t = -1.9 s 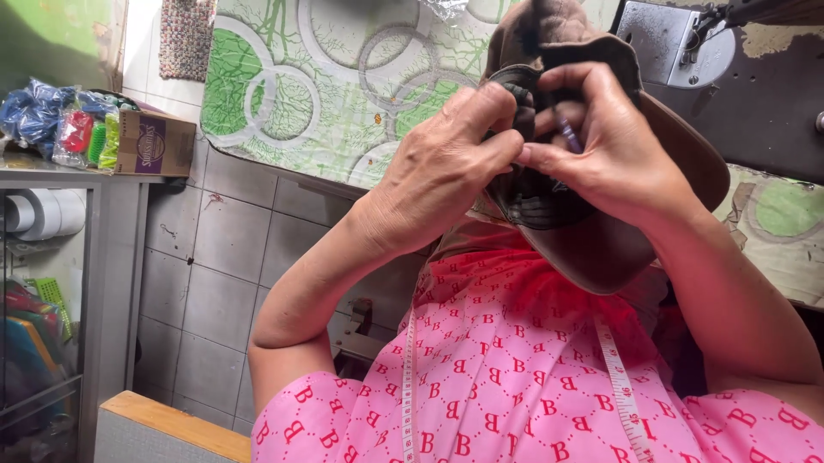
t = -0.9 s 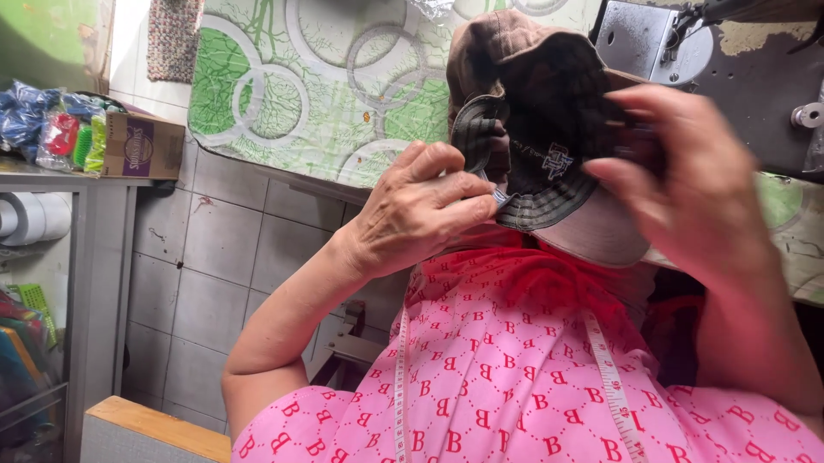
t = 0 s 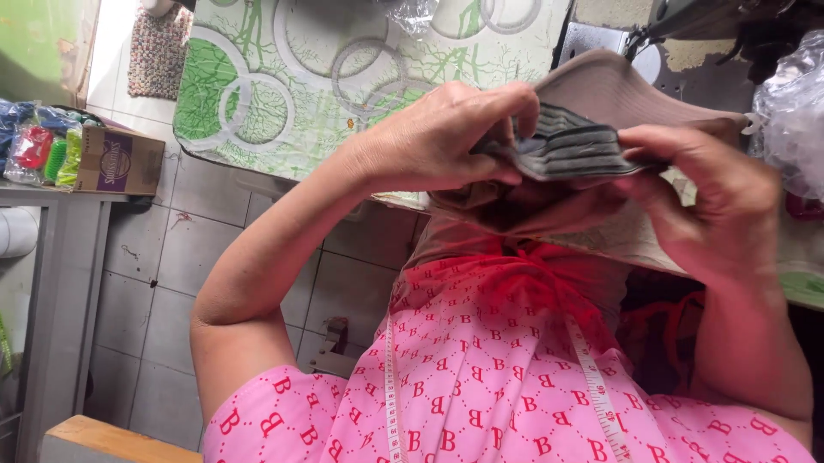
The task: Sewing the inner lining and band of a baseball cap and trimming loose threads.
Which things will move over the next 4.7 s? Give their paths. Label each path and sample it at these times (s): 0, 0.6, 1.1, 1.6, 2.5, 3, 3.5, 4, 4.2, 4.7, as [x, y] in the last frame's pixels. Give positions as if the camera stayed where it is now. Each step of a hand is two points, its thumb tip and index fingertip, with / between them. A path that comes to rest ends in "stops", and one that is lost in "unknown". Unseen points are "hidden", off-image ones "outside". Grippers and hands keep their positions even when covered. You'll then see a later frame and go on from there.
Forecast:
brown baseball cap: [579, 148] [596, 165] [590, 181] [588, 175] [590, 162] [600, 162] [594, 163] [567, 156] [568, 157] [557, 154]
purple and black thread snips: [674, 163] [737, 186] stops
left hand: [514, 189]/[522, 135] [504, 155]/[493, 155] [534, 191]/[517, 174] [506, 153]/[489, 146] [549, 173]/[537, 170] [531, 189]/[521, 181] [535, 200]/[538, 188] [520, 225]/[507, 208] [509, 220]/[498, 215] [511, 198]/[505, 197]
right hand: [615, 174]/[626, 138] [641, 203]/[650, 177] [664, 189]/[639, 148] [675, 212]/[667, 191] [601, 215]/[606, 165] [636, 205]/[620, 200] [621, 221]/[615, 206] [587, 239]/[582, 227] [580, 242]/[573, 234] [583, 226]/[581, 199]

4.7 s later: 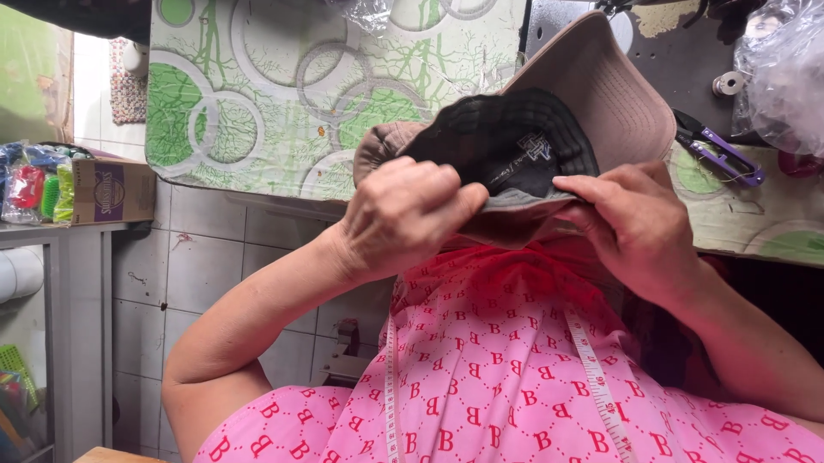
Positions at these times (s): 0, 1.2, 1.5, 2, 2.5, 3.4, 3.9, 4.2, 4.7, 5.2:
brown baseball cap: [528, 139] [520, 138] [513, 137] [514, 136] [497, 139] [455, 66] [475, 74] [478, 78] [495, 82] [483, 73]
left hand: [480, 192]/[476, 191] [438, 180]/[431, 181] [458, 188]/[457, 188] [450, 172]/[459, 166] [426, 170]/[433, 162] [512, 153]/[510, 177] [530, 174]/[532, 149] [538, 181]/[539, 163] [557, 233]/[543, 216] [512, 132]/[509, 130]
right hand: [566, 209]/[560, 182] [547, 214]/[544, 201] [548, 208]/[533, 193] [559, 202]/[547, 183] [536, 200]/[526, 171] [516, 71]/[521, 75] [527, 90]/[521, 69] [521, 119]/[526, 71] [535, 149]/[537, 82] [536, 152]/[538, 88]

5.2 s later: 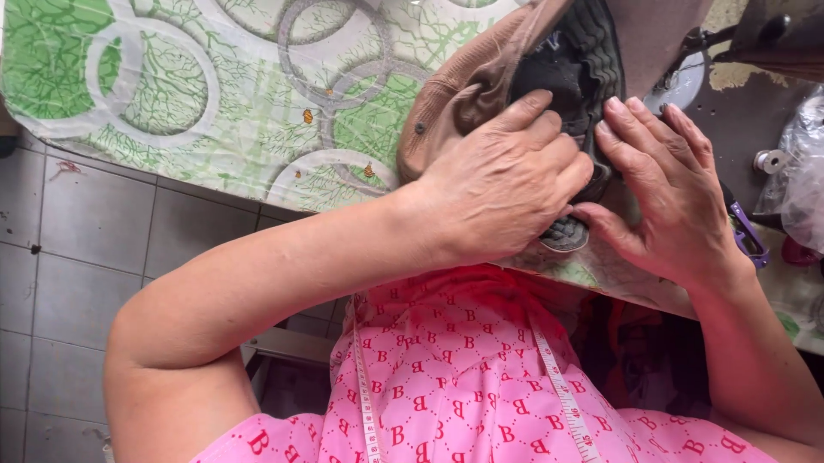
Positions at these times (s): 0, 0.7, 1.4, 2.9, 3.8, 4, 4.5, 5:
brown baseball cap: [541, 96] [543, 97] [543, 102] [545, 103] [554, 88] [559, 82] [583, 72] [584, 58]
left hand: [567, 186]/[560, 179] [583, 227]/[564, 174] [585, 235]/[563, 169] [581, 215]/[574, 161] [575, 221]/[578, 174] [591, 221]/[600, 158] [610, 235]/[613, 145] [627, 250]/[617, 125]
right hand: [574, 204]/[598, 131] [600, 188]/[610, 153] [613, 170]/[619, 168] [643, 160]/[623, 153] [625, 176]/[599, 159] [633, 179]/[605, 159] [649, 167]/[643, 157] [681, 150]/[698, 153]

